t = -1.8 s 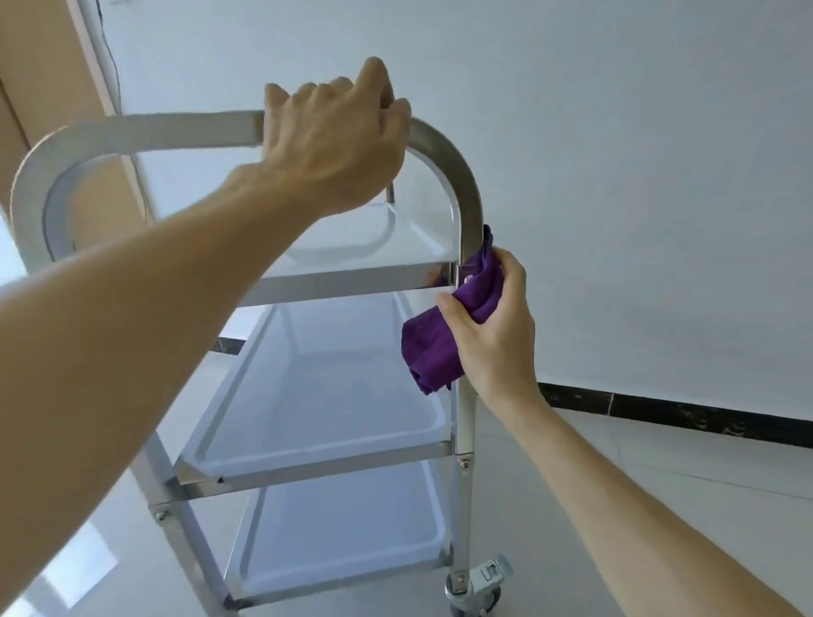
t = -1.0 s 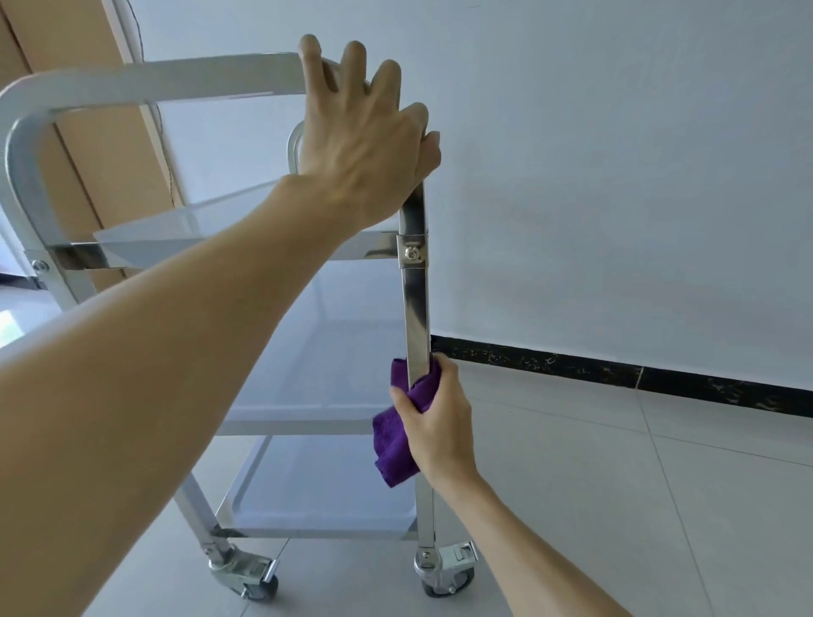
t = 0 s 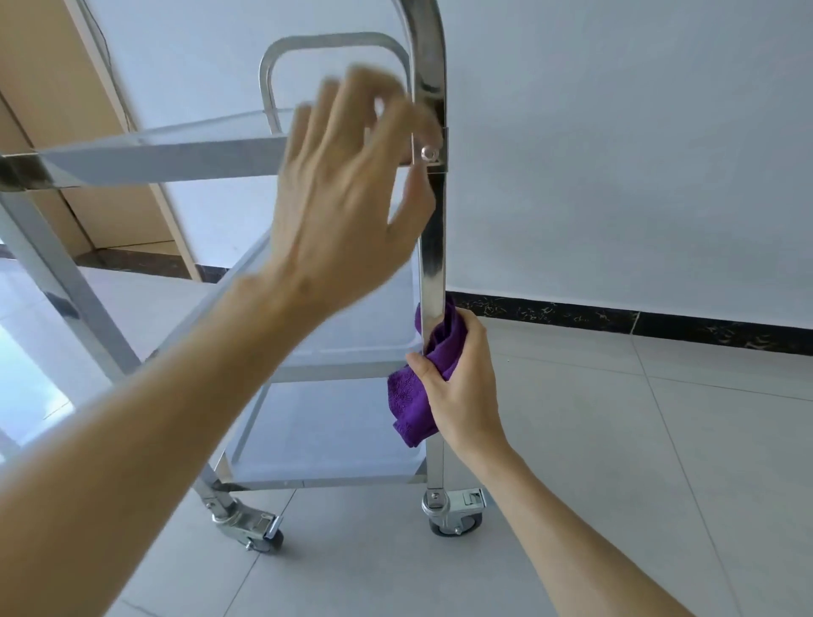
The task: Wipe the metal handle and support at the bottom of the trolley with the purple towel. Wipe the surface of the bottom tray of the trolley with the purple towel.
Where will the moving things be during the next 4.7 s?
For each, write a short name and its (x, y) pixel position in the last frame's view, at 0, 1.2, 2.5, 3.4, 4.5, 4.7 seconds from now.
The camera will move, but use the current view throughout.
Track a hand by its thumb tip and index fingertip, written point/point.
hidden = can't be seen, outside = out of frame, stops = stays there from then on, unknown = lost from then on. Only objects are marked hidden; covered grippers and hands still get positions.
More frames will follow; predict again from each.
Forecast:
purple towel: hidden (408, 477) (342, 368) (325, 408) (455, 429) (496, 442)
three-tier metal trolley: (349, 324) (322, 304) (273, 308) (309, 307) (510, 303) (532, 304)

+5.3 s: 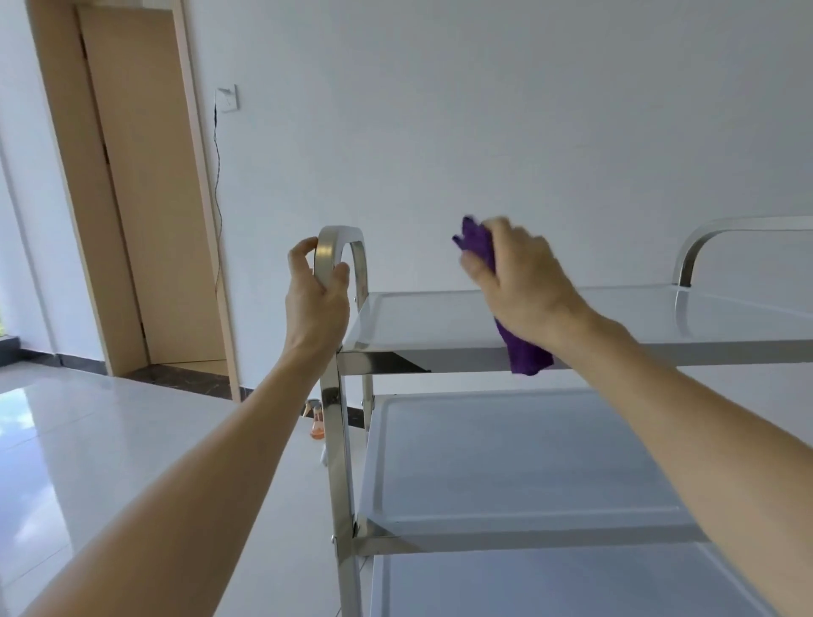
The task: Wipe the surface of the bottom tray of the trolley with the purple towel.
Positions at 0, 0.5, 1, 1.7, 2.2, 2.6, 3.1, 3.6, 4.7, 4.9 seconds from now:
purple towel: (503, 305) (487, 352) (347, 355) (374, 349) (628, 348) (609, 349) (555, 349) (580, 352) (789, 344) outside
three-tier metal trolley: (546, 464) (539, 456) (550, 456) (555, 453) (533, 455) (520, 458) (503, 455) (487, 456) (496, 437) (509, 433)
left hand: (336, 262)/(321, 240) (334, 267)/(321, 242) (327, 268)/(314, 243) (317, 272)/(307, 244) (295, 272)/(281, 246) (394, 290)/(397, 262) (470, 341)/(471, 349) (455, 333)/(457, 346) (648, 357)/(640, 351) (649, 358)/(642, 351)
right hand: (461, 257)/(481, 245) (466, 390)/(444, 333) (359, 386)/(360, 330) (397, 367)/(388, 326) (635, 372)/(631, 331) (617, 369)/(614, 332) (579, 370)/(569, 332) (600, 380)/(597, 336) (750, 346)/(764, 311) outside

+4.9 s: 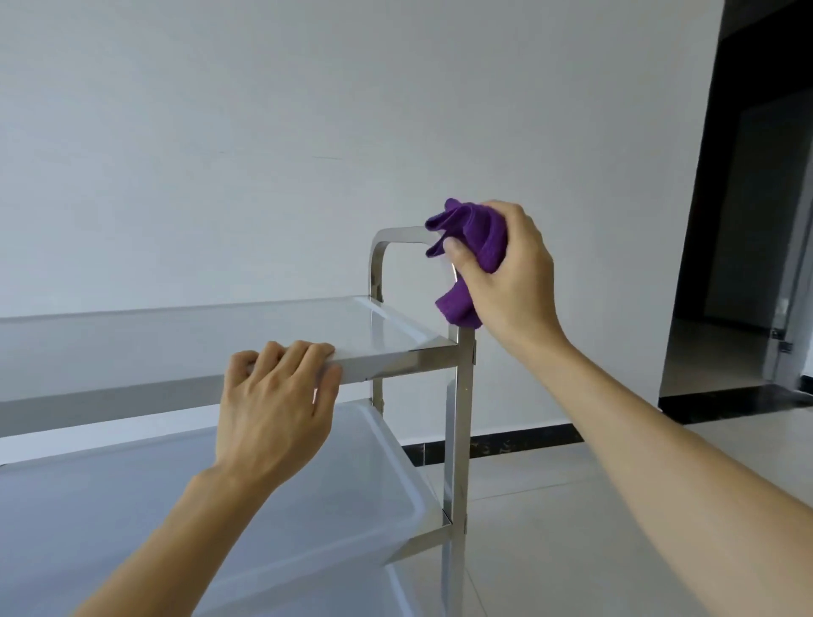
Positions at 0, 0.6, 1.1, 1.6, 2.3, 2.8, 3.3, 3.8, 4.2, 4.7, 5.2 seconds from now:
purple towel: (470, 248) (437, 272) (460, 350) (448, 443) (461, 389) (399, 391) (419, 477) (382, 529) (381, 526) (301, 554) (281, 562)
three-tier metal trolley: (165, 502) (143, 515) (171, 505) (164, 518) (165, 519) (169, 523) (208, 534) (223, 552) (194, 531) (185, 532) (174, 535)
left hand: (323, 370)/(324, 362) (321, 365)/(322, 358) (322, 363)/(323, 356) (318, 360)/(321, 354) (315, 359)/(317, 353) (312, 363)/(320, 353) (312, 363)/(320, 350) (298, 433)/(324, 404) (252, 553)/(266, 526) (241, 557)/(262, 526) (233, 556)/(255, 531)
right hand: (453, 242)/(473, 217) (416, 243)/(416, 218) (436, 333)/(468, 300) (426, 430)/(458, 403) (430, 390)/(476, 352) (382, 402)/(409, 352) (412, 491)/(410, 444) (374, 573)/(360, 497) (401, 561)/(362, 494) (332, 577)/(305, 525) outside/(289, 523)

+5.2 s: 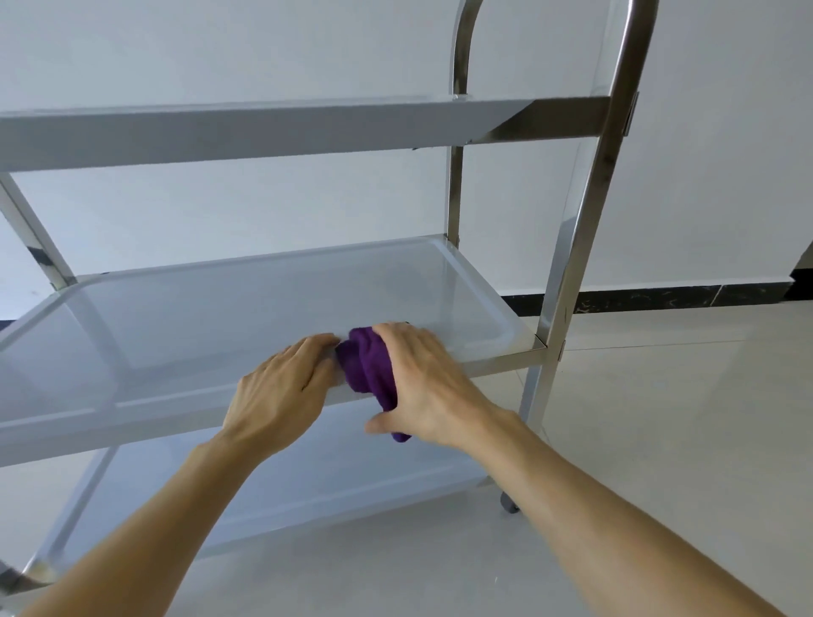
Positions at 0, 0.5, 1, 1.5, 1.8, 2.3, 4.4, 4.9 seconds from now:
purple towel: (368, 365) (408, 371) (271, 408) (308, 395) (335, 395) (235, 427) hidden hidden
three-tier metal trolley: (260, 324) (260, 330) (276, 330) (310, 318) (311, 318) (347, 321) hidden hidden
left hand: (321, 353)/(340, 337) (443, 407)/(417, 346) (273, 438)/(279, 377) (312, 451)/(304, 371) (326, 425)/(332, 372) (258, 434)/(247, 398) unknown
right hand: (370, 431)/(374, 331) (459, 344)/(446, 343) (490, 341)/(489, 349) (390, 372)/(358, 322) (417, 385)/(379, 339) (459, 413)/(414, 356) unknown

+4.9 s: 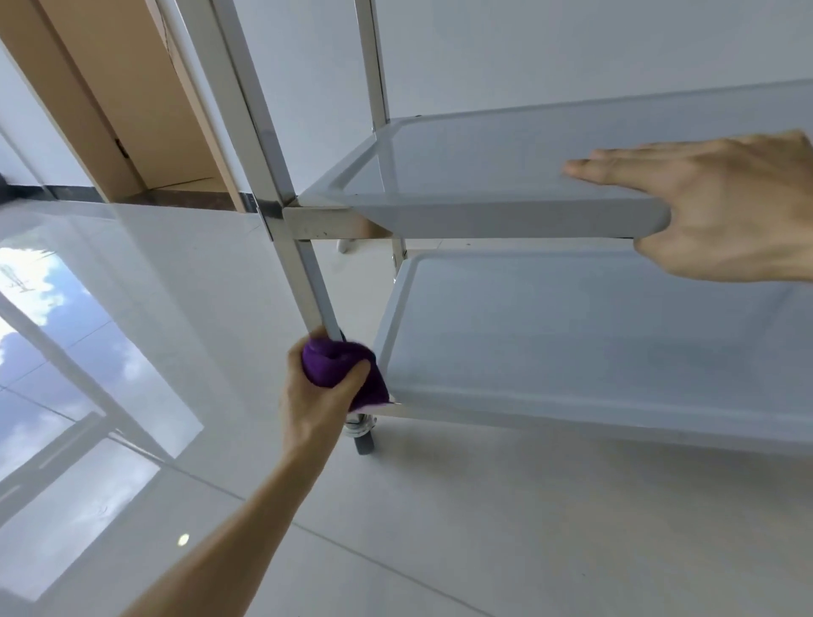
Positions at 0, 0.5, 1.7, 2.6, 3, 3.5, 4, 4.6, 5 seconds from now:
purple towel: hidden hidden (402, 392) (404, 389) (529, 412) (497, 410) (637, 408) (524, 396) (753, 411)

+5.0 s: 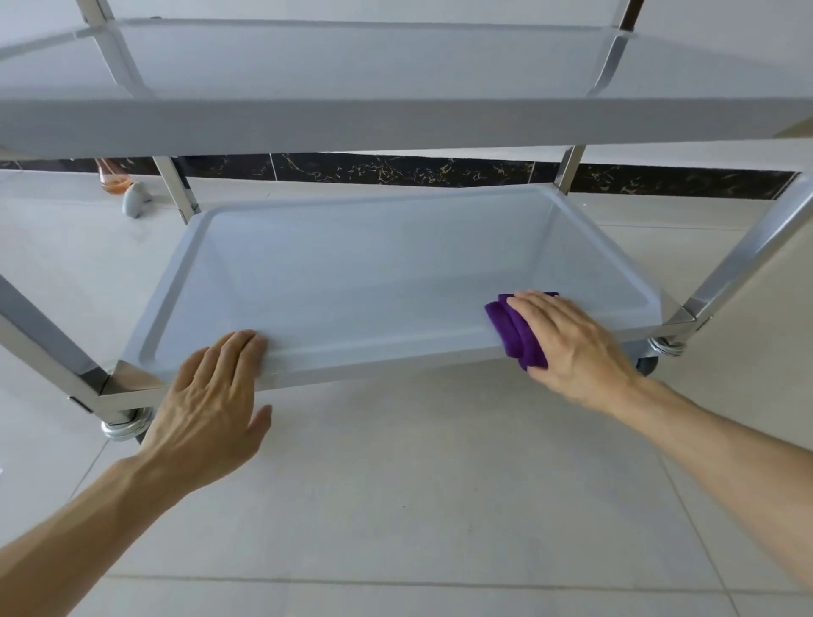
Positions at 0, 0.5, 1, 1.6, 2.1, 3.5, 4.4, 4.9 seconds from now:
purple towel: (516, 328) (511, 332) (433, 350) (490, 344) (497, 347) (626, 361) (621, 340) (653, 335)
left hand: (264, 412)/(257, 348) (413, 366)/(445, 309) (316, 381)/(349, 330) (297, 396)/(332, 333) (282, 400)/(321, 337) (446, 379)/(530, 337) (445, 376)/(526, 327) (483, 364)/(523, 322)
right hand: (532, 374)/(517, 304) (521, 366)/(512, 303) (454, 378)/(430, 315) (508, 386)/(487, 318) (518, 394)/(495, 322) (618, 339)/(651, 318) (620, 317)/(660, 295) (649, 307)/(693, 274)

